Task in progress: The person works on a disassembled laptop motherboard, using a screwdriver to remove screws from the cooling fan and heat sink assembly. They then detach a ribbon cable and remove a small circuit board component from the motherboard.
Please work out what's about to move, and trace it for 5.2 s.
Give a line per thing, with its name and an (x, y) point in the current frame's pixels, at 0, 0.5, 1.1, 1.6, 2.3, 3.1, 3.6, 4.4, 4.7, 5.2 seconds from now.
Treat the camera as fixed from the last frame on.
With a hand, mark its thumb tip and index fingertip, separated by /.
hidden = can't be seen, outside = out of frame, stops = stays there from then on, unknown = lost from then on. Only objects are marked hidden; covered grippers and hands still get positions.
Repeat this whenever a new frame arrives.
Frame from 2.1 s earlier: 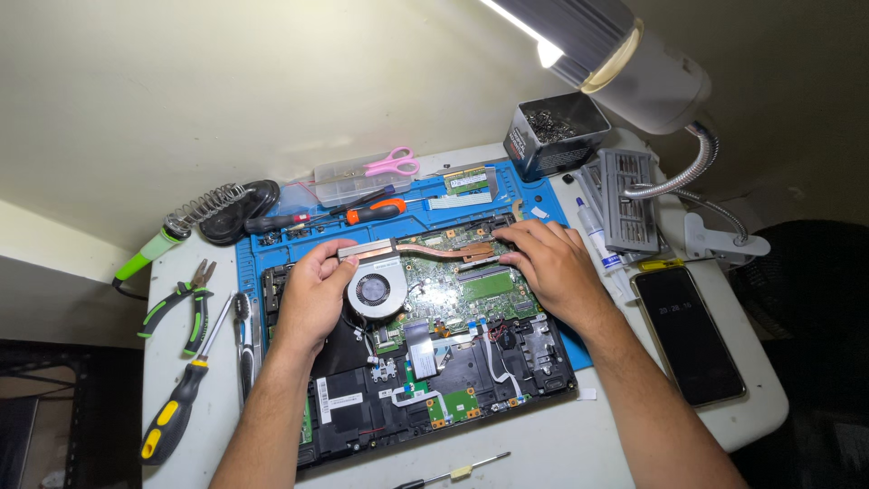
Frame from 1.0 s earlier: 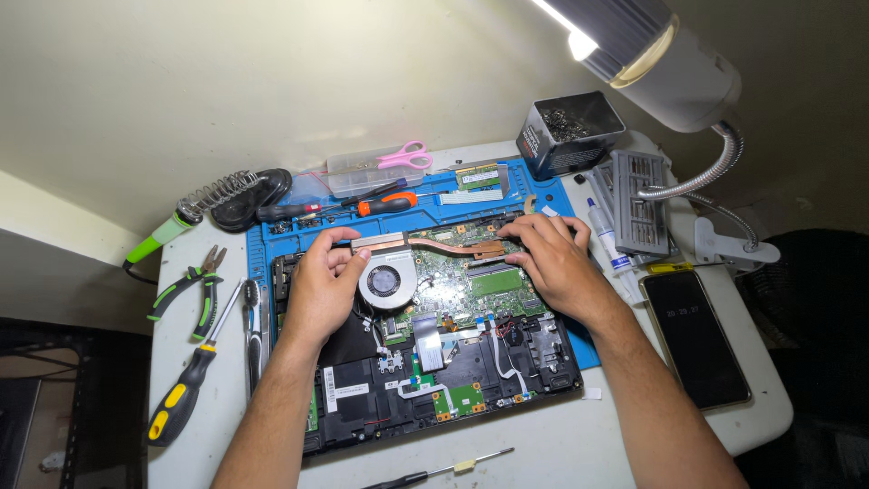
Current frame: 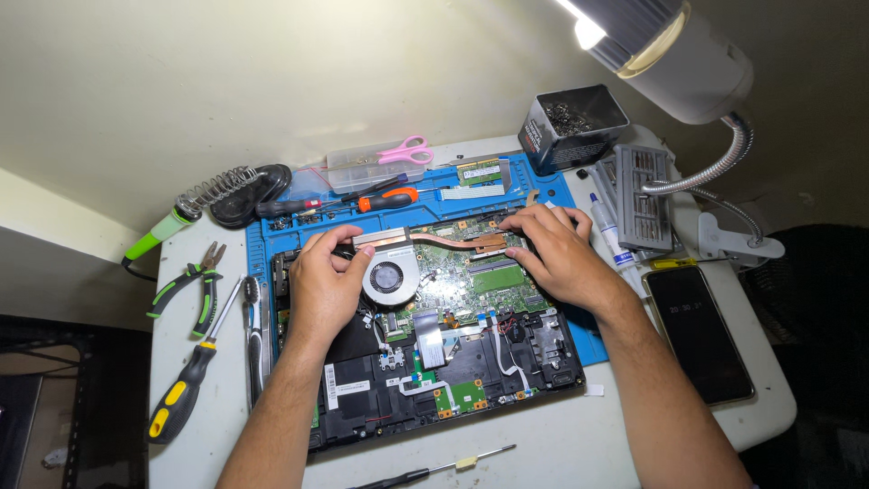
left hand: (364, 252)/(358, 234) (368, 252)/(358, 232) (366, 252)/(358, 234) (368, 253)/(360, 236) (344, 277)/(334, 256) (393, 275)/(385, 229) (403, 304)/(391, 235) (402, 303)/(391, 238) (394, 296)/(385, 239) (394, 297)/(387, 239)
right hand: (506, 251)/(503, 229) (504, 253)/(502, 231) (503, 253)/(500, 234) (502, 253)/(497, 237) (503, 252)/(497, 228) (497, 253)/(493, 231) (498, 247)/(496, 232) (484, 253)/(483, 246) stops

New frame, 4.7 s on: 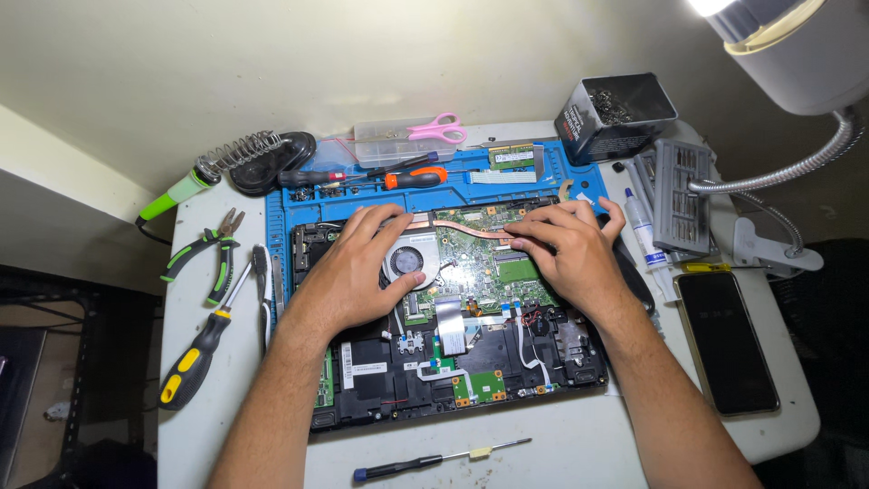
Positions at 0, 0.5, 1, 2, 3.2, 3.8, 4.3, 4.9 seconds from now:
laptop cooling fan with copper heat sink: (422, 247) (421, 252) (415, 254) (410, 234) (423, 240) (441, 243) (466, 247) (478, 250)
precision screwdriver with black handle and blue cap: (444, 458) (444, 458) (444, 458) (444, 458) (444, 458) (436, 462) (392, 359) (477, 155)
left hand: (417, 279)/(411, 219) (417, 280)/(412, 220) (405, 272)/(405, 222) (413, 285)/(413, 225) (422, 343)/(420, 298) (410, 467)/(387, 482) (364, 351)/(367, 350) (453, 121)/(459, 135)

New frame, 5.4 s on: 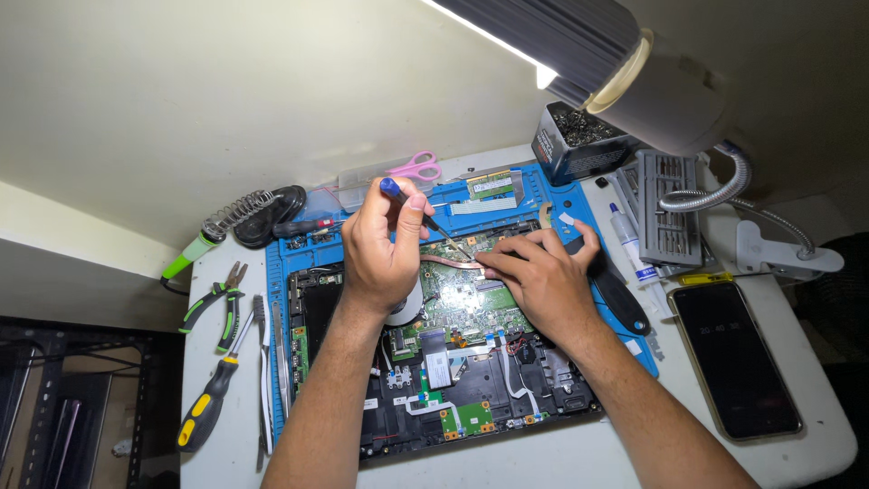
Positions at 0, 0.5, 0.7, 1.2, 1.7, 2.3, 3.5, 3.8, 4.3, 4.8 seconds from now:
precision screwdriver with black handle and blue cap: (429, 221) (432, 224) (431, 223) (443, 227) (463, 233) (473, 238) (470, 233) (468, 233) (464, 237) (463, 245)
left hand: (411, 195)/(418, 205) (418, 197)/(424, 207) (420, 196)/(425, 208) (441, 198)/(441, 202) (433, 188)/(438, 189) (470, 208)/(451, 201) (459, 216)/(459, 211) (459, 216)/(442, 210) (457, 217)/(431, 216) (449, 217)/(436, 212)
right hand: (486, 267)/(484, 261) (487, 269)/(482, 263) (487, 269)/(482, 263) (488, 270)/(483, 264) (491, 276)/(475, 265) (486, 275)/(483, 256) (573, 249)/(576, 238) (580, 252)/(584, 243) (575, 254)/(577, 247) (564, 262)/(565, 254)

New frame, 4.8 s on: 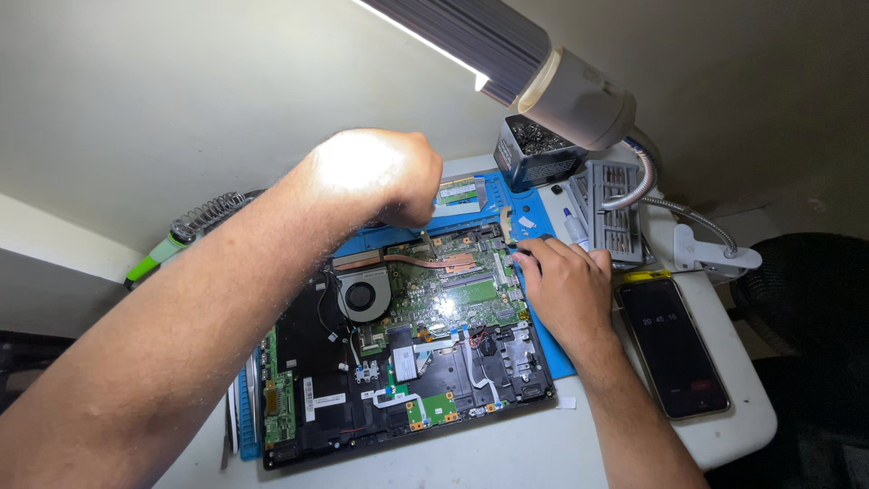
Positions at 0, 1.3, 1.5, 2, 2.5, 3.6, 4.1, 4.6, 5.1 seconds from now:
precision screwdriver with black handle and blue cap: (425, 236) (413, 231) (409, 253) (413, 254) (416, 254) (431, 250) (427, 250) (432, 255) (434, 261)
left hand: (413, 212)/(400, 207) (399, 223)/(377, 217) (397, 246)/(374, 239) (399, 250)/(386, 242) (397, 251)/(389, 239) (430, 214)/(415, 225) (420, 231)/(405, 221) (426, 242)/(418, 233) (437, 226)/(426, 234)
right hand: (519, 255)/(521, 249) (461, 307)/(460, 275) (452, 308)/(451, 280) (451, 308)/(454, 283) (448, 313)/(454, 284) (447, 311)/(451, 283) (449, 309)/(456, 279) (457, 306)/(462, 278) (462, 293)/(466, 265)

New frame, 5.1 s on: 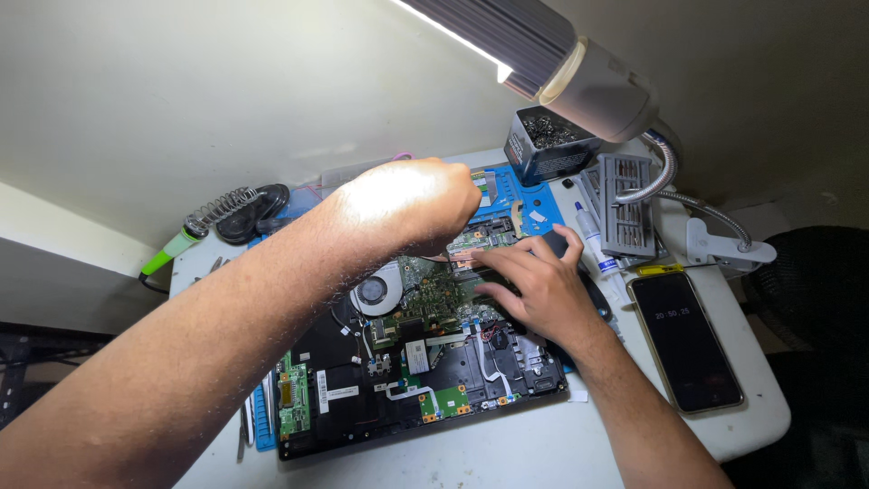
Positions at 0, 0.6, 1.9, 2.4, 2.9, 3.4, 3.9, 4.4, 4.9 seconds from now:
precision screwdriver with black handle and blue cap: (447, 254) (444, 248) (472, 257) (478, 247) (500, 241) (533, 225) (574, 205) stops
left hand: (449, 220)/(439, 228) (449, 208)/(432, 222) (457, 229)/(443, 238) (465, 231)/(454, 236) (510, 214)/(502, 216) (550, 235)/(522, 210) (588, 214)/(582, 190) (584, 221)/(562, 206) (590, 207)/(573, 199)
right hand: (475, 287)/(478, 258) (518, 257)/(513, 252) (507, 274)/(505, 267) (505, 275)/(503, 268) (505, 274)/(503, 269) (524, 232)/(500, 240) (538, 225)/(529, 249) (546, 215)/(536, 239) (544, 220)/(534, 242)

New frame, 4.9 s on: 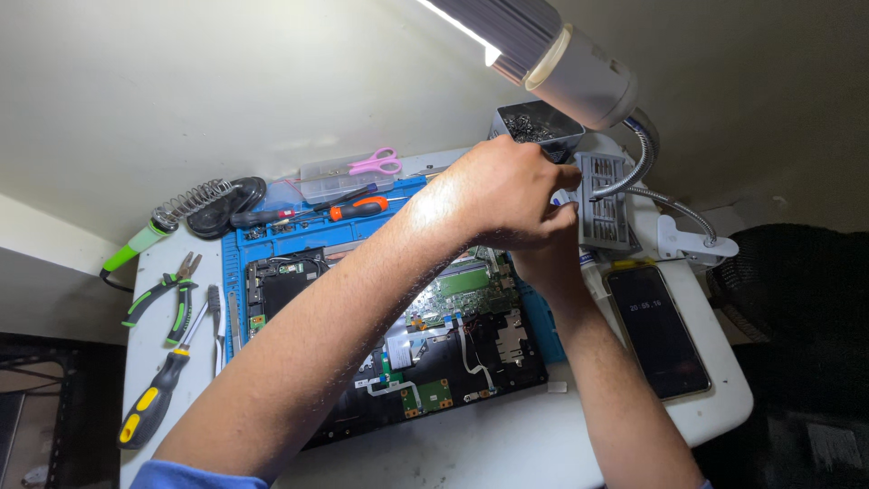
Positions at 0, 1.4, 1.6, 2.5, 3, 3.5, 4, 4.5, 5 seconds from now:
precision screwdriver with black handle and blue cap: (557, 200) (558, 197) (541, 199) (453, 212) (457, 221) (468, 225) stops
left hand: (571, 202)/(554, 195) (565, 207)/(536, 194) (494, 196)/(480, 198) (439, 200)/(425, 192) (443, 206)/(433, 196) (465, 195)/(459, 190) (472, 194)/(466, 189) (474, 197)/(459, 193) (482, 188)/(465, 183)
right hand: (524, 218)/(515, 239) (508, 216)/(499, 233) (511, 215)/(500, 225) (490, 248)/(481, 240) (490, 249)/(481, 242) (491, 245)/(479, 233) (518, 232)/(499, 216) (521, 229)/(508, 223) (520, 232)/(509, 228)

